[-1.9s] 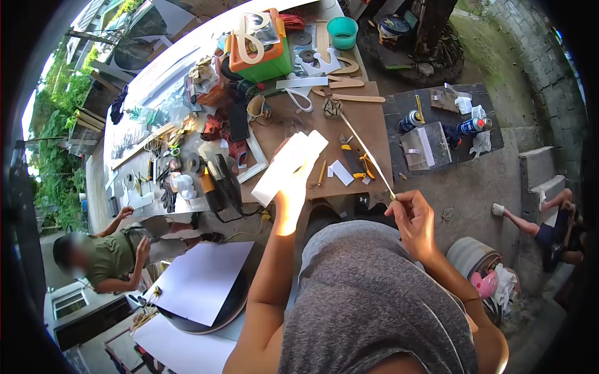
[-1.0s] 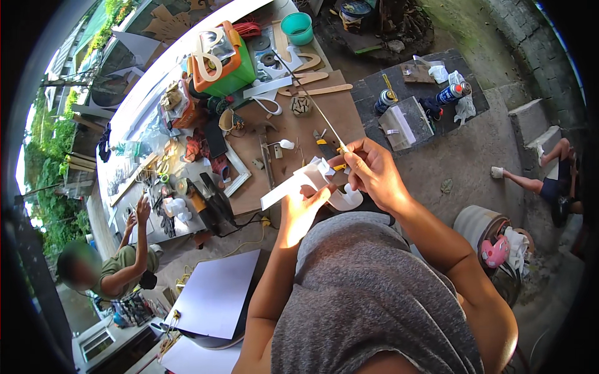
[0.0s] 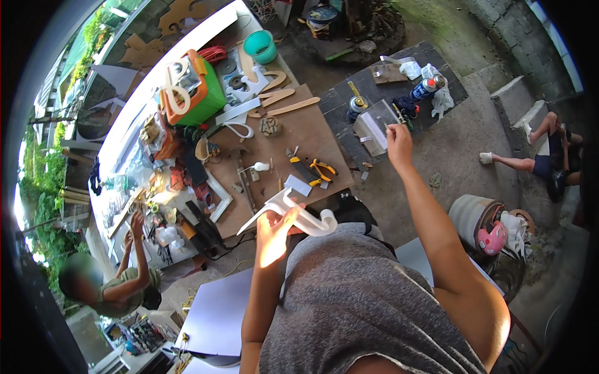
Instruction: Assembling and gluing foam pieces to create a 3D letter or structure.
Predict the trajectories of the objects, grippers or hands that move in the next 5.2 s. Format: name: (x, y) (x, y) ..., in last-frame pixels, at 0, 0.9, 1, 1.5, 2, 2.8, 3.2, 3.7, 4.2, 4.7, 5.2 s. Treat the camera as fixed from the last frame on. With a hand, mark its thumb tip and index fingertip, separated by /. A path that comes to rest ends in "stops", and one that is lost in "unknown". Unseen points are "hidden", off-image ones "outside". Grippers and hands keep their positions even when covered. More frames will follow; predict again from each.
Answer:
white foam letter: (285, 208) (277, 227) (277, 228) (276, 230) (274, 230) (260, 253) (267, 259) (271, 253) (270, 248) (249, 248) (248, 247)
left hand: (293, 209)/(294, 199) (280, 224)/(280, 217) (280, 224)/(280, 217) (279, 227)/(280, 220) (280, 229)/(278, 222) (272, 248)/(267, 246) (271, 248)/(265, 250) (273, 241)/(264, 244) (272, 235)/(262, 238) (258, 241)/(233, 239) (258, 242)/(230, 239)
right hand: (388, 131)/(390, 128) (378, 126)/(379, 122) (378, 126)/(380, 122) (378, 126)/(379, 120) (379, 125)/(381, 120) (381, 121)/(389, 113) (385, 113)/(392, 106) (333, 172)/(328, 166) (321, 179)/(316, 176) (279, 134)/(275, 133) (240, 126)/(240, 124)

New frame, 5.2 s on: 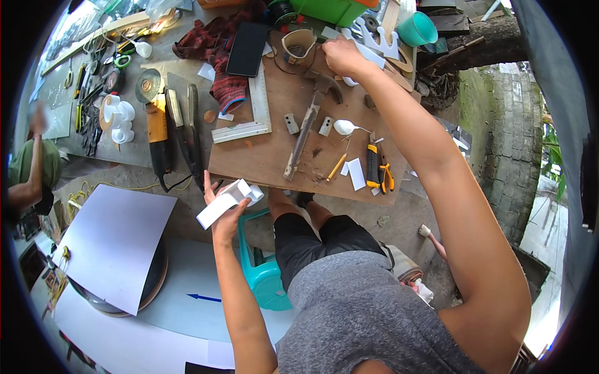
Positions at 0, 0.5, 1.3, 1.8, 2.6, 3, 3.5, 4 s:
white foam letter: (229, 200) (228, 204) (238, 208) (239, 201) (247, 200) stops
yellow and black utility knife: (373, 164) (373, 164) (373, 164) (373, 164) (376, 163) (292, 197) (257, 194) (256, 193)
left hand: (250, 202)/(206, 174) (251, 201)/(209, 173) (251, 193)/(235, 187) (250, 190)/(234, 184) (255, 186)/(240, 183) stops
right hand: (326, 58)/(324, 55) (329, 52)/(324, 49) (356, 53)/(346, 44) (399, 168)/(401, 160) (375, 163)/(384, 149) (307, 195)/(299, 178) (275, 194)/(258, 175) (273, 191)/(257, 173)

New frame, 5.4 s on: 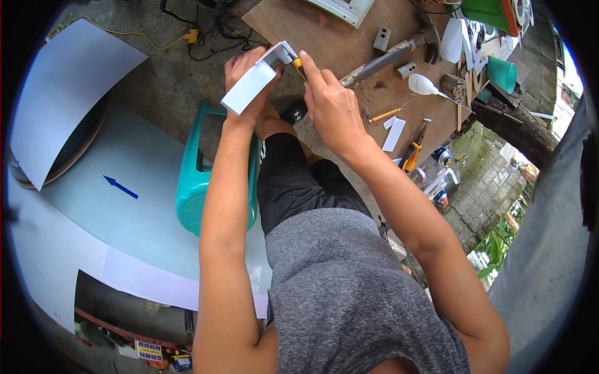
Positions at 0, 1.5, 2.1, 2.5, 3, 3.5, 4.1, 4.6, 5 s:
yellow and black utility knife: (301, 70) hidden (307, 77) (309, 81) (312, 86) (314, 91) (322, 95) (311, 79) (302, 70)

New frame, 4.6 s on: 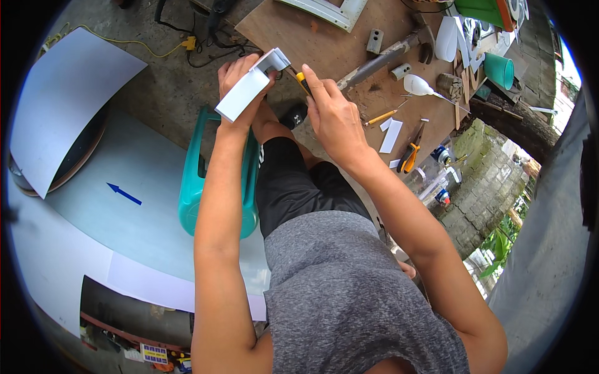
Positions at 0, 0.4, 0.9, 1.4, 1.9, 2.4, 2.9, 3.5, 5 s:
white foam letter: (251, 83) (252, 84) (251, 83) (252, 83) (253, 83) (253, 83) (254, 84) (255, 84) (378, 192)
yellow and black utility knife: (305, 85) (296, 76) (295, 75) (294, 75) (300, 81) (306, 87) (308, 91) (309, 95) (431, 174)
left hand: (272, 71)/(261, 58) (272, 72)/(261, 59) (271, 72)/(262, 60) (270, 71)/(263, 60) (273, 74)/(265, 60) (273, 72)/(263, 58) (274, 73)/(264, 59) (276, 74)/(267, 62) (387, 199)/(379, 178)
right hand: (311, 100)/(308, 67) (303, 93)/(300, 59) (303, 91)/(299, 58) (306, 99)/(301, 61) (310, 101)/(305, 65) (314, 106)/(310, 72) (317, 107)/(311, 76) (315, 109)/(311, 77) (411, 174)/(436, 161)

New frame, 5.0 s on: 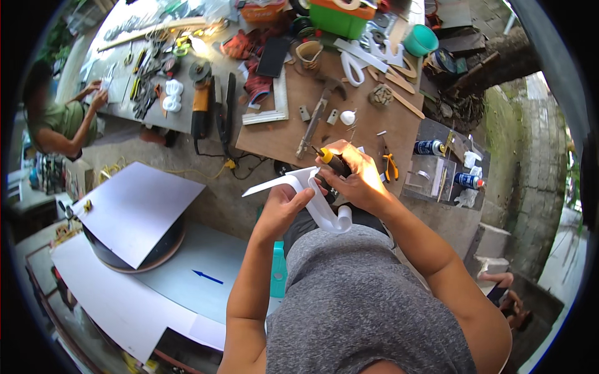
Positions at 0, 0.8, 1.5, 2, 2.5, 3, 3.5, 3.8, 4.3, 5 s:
white foam letter: (307, 190) (360, 193) (368, 188) (375, 189) (373, 188) (375, 182) (391, 195) (403, 198) (398, 193) (355, 156)
yellow and black utility knife: (335, 163) (388, 171) (418, 141) (397, 137) (395, 128) (426, 157) (444, 174) (448, 182) (441, 184) (426, 158)
left hand: (313, 191)/(320, 185) (360, 184)/(366, 180) (369, 179)/(375, 175) (365, 162)/(377, 170) (366, 163)/(375, 170) (389, 201)/(389, 184) (401, 208)/(408, 185) (406, 210)/(414, 187) (404, 212)/(405, 192) (365, 183)/(362, 167)
right hand: (323, 170)/(325, 153) (374, 178)/(385, 163) (405, 146)/(412, 139) (390, 140)/(395, 137) (388, 130)/(394, 127) (411, 170)/(413, 155) (427, 185)/(436, 171) (431, 188)/(442, 178) (427, 189)/(440, 179) (404, 162)/(414, 151)

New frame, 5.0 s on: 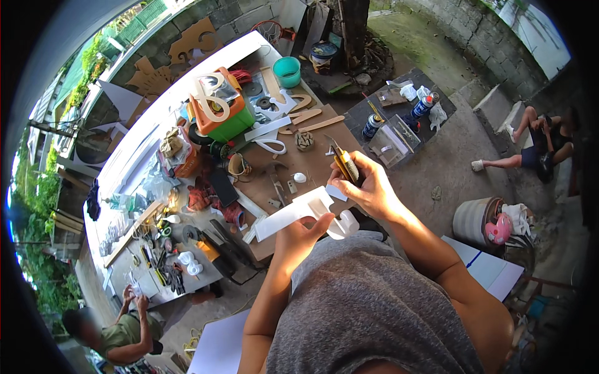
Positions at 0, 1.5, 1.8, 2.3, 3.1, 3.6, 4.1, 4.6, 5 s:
white foam letter: (307, 210) (296, 218) (308, 208) (337, 190) (336, 184) (321, 182) (322, 180) (309, 183) (319, 196)
yellow and black utility knife: (344, 164) (320, 180) (335, 169) (358, 155) (360, 154) (350, 160) (376, 163) (380, 165) (363, 160)
left hand: (330, 217)/(323, 208) (306, 219)/(310, 220) (315, 210)/(318, 201) (344, 196)/(340, 184) (339, 192)/(331, 181) (322, 186)/(316, 182) (334, 186)/(323, 171) (328, 184)/(318, 162) (334, 193)/(334, 173)
right hand: (334, 183)/(334, 169) (308, 196)/(311, 183) (323, 186)/(326, 172) (351, 174)/(350, 159) (359, 172)/(359, 154) (346, 174)/(344, 156) (372, 179)/(366, 163) (374, 176)/(369, 169) (350, 174)/(349, 162)

